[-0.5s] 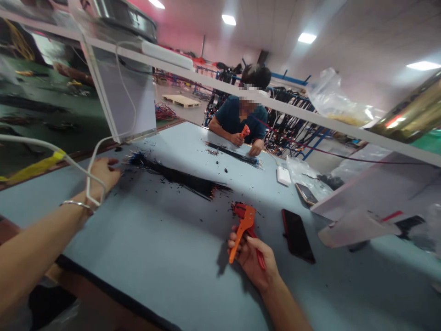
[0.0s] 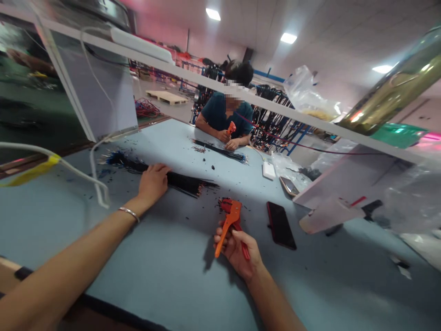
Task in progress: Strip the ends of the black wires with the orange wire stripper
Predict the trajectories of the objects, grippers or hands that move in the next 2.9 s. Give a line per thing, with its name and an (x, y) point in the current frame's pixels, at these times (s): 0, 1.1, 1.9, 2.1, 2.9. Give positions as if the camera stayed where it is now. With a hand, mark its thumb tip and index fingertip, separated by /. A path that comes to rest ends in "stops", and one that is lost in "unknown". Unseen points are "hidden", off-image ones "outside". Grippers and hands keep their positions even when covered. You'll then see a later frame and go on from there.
left hand: (166, 176)/(173, 170) (153, 173)/(155, 174) (129, 176)/(132, 171) (128, 175)/(129, 173) (134, 172)/(134, 169)

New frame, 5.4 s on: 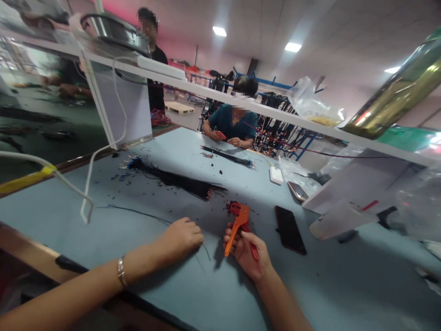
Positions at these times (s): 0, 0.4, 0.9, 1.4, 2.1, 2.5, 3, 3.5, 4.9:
orange wire stripper: (241, 222) (243, 221) (251, 217) (244, 222) (238, 226) (232, 227) (227, 228) (230, 226) (246, 223)
single black wire: hidden (177, 215) (175, 215) (171, 219) (169, 225) (169, 227) (171, 227) (174, 227) (169, 226)
right hand: (241, 233)/(234, 226) (243, 234)/(235, 227) (244, 231)/(241, 220) (239, 238)/(235, 227) (232, 243)/(232, 241) (233, 249)/(231, 230) (235, 247)/(234, 224) (237, 245)/(236, 229) (247, 234)/(239, 229)

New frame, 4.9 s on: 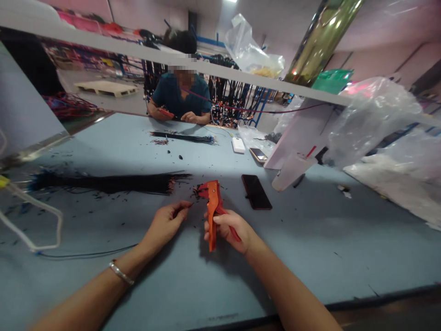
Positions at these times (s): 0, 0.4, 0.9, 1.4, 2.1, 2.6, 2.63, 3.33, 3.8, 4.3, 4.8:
orange wire stripper: (214, 208) (208, 214) (204, 219) (204, 220) (204, 221) (205, 219) (205, 219) (204, 220) (203, 221) (204, 218) (210, 213)
single black wire: (118, 250) (111, 244) (118, 242) stops
left hand: (189, 209)/(192, 209) (181, 204)/(182, 206) (183, 205)/(185, 207) (181, 206)/(183, 210) (181, 206)/(184, 209) (181, 205)/(184, 209) (180, 205)/(184, 209) (180, 205)/(182, 210) stops
right hand: (216, 219)/(208, 216) (213, 226)/(201, 225) (211, 237)/(198, 232) (210, 241)/(197, 235) (207, 243)/(196, 237) (206, 240)/(201, 236) (206, 240)/(201, 236) (201, 242)/(203, 240) (198, 240)/(202, 240) (198, 233)/(204, 235) (210, 224)/(205, 226)

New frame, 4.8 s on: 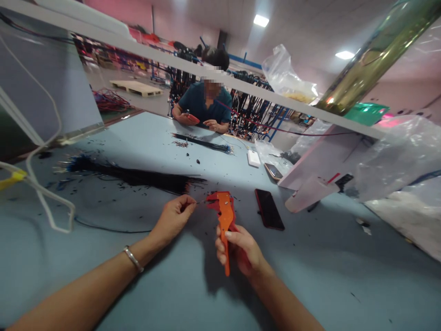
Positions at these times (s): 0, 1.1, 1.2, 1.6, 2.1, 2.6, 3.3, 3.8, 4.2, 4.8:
orange wire stripper: (226, 222) (223, 222) (223, 220) (208, 229) (211, 226) (211, 224) (211, 222) (239, 212) stops
single black wire: (138, 233) (138, 237) (139, 238) (144, 241) (145, 242) (145, 240) (145, 239) (142, 226) (137, 220) (136, 218)
left hand: (198, 205)/(196, 211) (200, 207)/(197, 215) (201, 209)/(199, 217) (208, 221)/(203, 223) (213, 227)/(213, 226) (213, 220)/(208, 227) (213, 217)/(204, 225) (198, 211)/(199, 211) stops
right hand: (226, 233)/(219, 234) (216, 245)/(214, 234) (216, 244)/(214, 234) (218, 246)/(213, 223) (219, 243)/(216, 222) (219, 242)/(218, 232) (218, 239)/(218, 232) (237, 220)/(231, 217) (242, 216)/(241, 216) (245, 217)/(237, 214)

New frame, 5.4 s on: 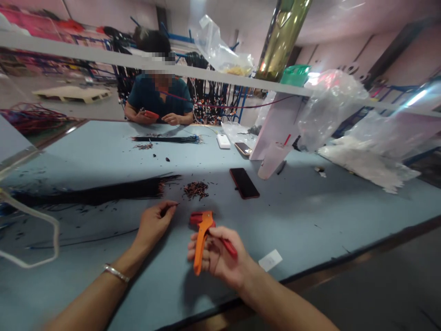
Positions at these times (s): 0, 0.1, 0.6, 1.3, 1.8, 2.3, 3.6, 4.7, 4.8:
orange wire stripper: (205, 232) (204, 217) (216, 215) (208, 211) (207, 205) (202, 204) (200, 214) (203, 220) (203, 220)
single black wire: (110, 236) (110, 237) (111, 236) (108, 236) (110, 235) (107, 237) (111, 236) (124, 233) (124, 232)
right hand: (210, 231)/(194, 236) (211, 217)/(197, 221) (221, 216)/(209, 220) (213, 215)/(200, 220) (213, 208)/(201, 211) (209, 210)/(194, 209) (206, 232)/(193, 224) (208, 239)/(196, 231) (208, 239)/(196, 230)

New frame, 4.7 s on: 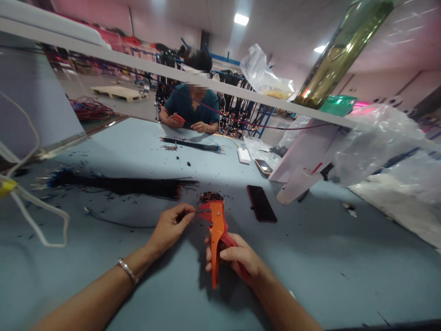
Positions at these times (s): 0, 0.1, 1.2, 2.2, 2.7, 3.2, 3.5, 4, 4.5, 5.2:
single black wire: (141, 227) (142, 226) (143, 226) (144, 228) (145, 229) (146, 229) (147, 229) (148, 228) (147, 227) (149, 233)
left hand: (194, 214)/(194, 217) (194, 214)/(194, 217) (196, 214)/(196, 218) (196, 215)/(197, 219) (196, 215)/(197, 219) (196, 215)/(196, 221) (196, 215)/(196, 220) (196, 213)/(194, 218) (193, 212)/(193, 216) (202, 221)/(201, 225)
right hand: (221, 256)/(209, 242) (221, 256)/(209, 242) (219, 263)/(209, 244) (215, 260)/(214, 254) (213, 259)/(213, 255) (210, 258)/(212, 256) (210, 258)/(213, 259) (216, 247)/(216, 249) (220, 245)/(214, 235) (218, 251)/(213, 228)

